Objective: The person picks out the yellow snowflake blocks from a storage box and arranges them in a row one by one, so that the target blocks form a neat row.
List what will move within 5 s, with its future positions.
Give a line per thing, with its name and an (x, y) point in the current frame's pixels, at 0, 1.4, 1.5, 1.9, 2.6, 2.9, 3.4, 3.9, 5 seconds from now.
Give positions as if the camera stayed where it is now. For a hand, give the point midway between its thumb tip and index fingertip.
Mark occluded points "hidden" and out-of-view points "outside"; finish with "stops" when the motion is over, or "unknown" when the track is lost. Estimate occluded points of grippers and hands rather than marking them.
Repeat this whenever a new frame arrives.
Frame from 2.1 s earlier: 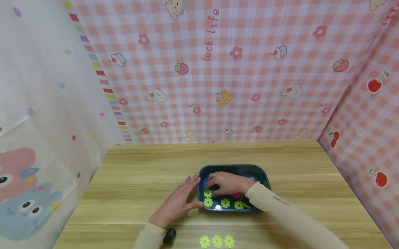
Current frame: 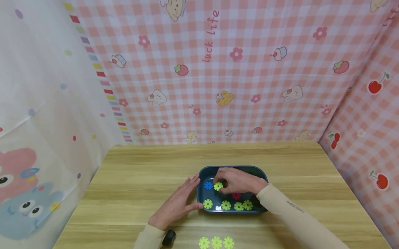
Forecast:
yellow snowflake block: (218, 186) (225, 190) (226, 192) (231, 200) (237, 214) (238, 219) (242, 230) (242, 240) (241, 244)
right hand: (214, 185) (222, 189) (223, 190) (228, 198) (233, 211) (235, 216) (238, 228) (237, 235) (236, 238)

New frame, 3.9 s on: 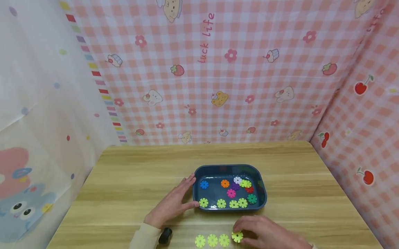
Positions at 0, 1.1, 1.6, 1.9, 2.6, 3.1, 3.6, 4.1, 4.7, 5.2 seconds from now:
right hand: (232, 232) (232, 235) (232, 234) (231, 235) (229, 218) (221, 198) (211, 187) (203, 189) (201, 195) (201, 197)

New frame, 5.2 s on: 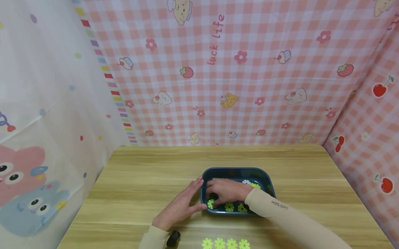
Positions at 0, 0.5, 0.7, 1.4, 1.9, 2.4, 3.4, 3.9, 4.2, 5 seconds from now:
yellow snowflake block: (211, 204) (216, 199) (217, 199) (219, 196) (220, 190) (223, 186) (230, 187) (236, 192) (241, 197) (251, 210)
right hand: (208, 199) (214, 197) (214, 197) (215, 195) (217, 188) (220, 185) (227, 186) (232, 190) (238, 195) (247, 208)

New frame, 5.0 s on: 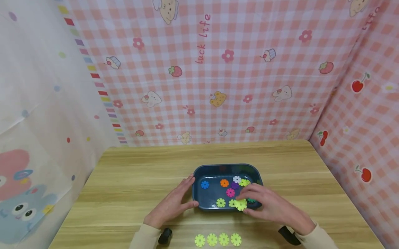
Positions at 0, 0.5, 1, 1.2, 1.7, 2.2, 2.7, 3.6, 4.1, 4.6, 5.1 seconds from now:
yellow snowflake block: (241, 204) (245, 216) (249, 225) (249, 229) (248, 234) (248, 236) stops
right hand: (237, 203) (241, 214) (244, 222) (244, 225) (242, 230) (242, 232) (242, 233) (242, 232) (249, 221) (256, 194) (256, 183)

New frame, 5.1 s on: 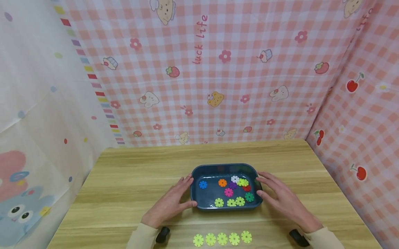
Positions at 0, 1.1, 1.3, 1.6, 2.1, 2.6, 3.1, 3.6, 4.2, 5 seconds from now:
yellow snowflake block: (219, 203) (219, 203) (219, 203) (219, 203) (219, 203) (218, 202) (219, 201) (218, 196) (214, 195) (207, 204)
left hand: (195, 187) (217, 191) (218, 194) (218, 196) (219, 200) (218, 200) (220, 199) (219, 195) (215, 194) (207, 202)

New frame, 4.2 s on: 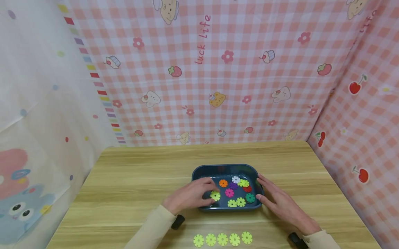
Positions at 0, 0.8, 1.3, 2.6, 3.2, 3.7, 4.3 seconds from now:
yellow snowflake block: (215, 196) (208, 204) (202, 209) (189, 234) (188, 236) stops
left hand: (216, 194) (208, 202) (203, 207) (192, 231) stops

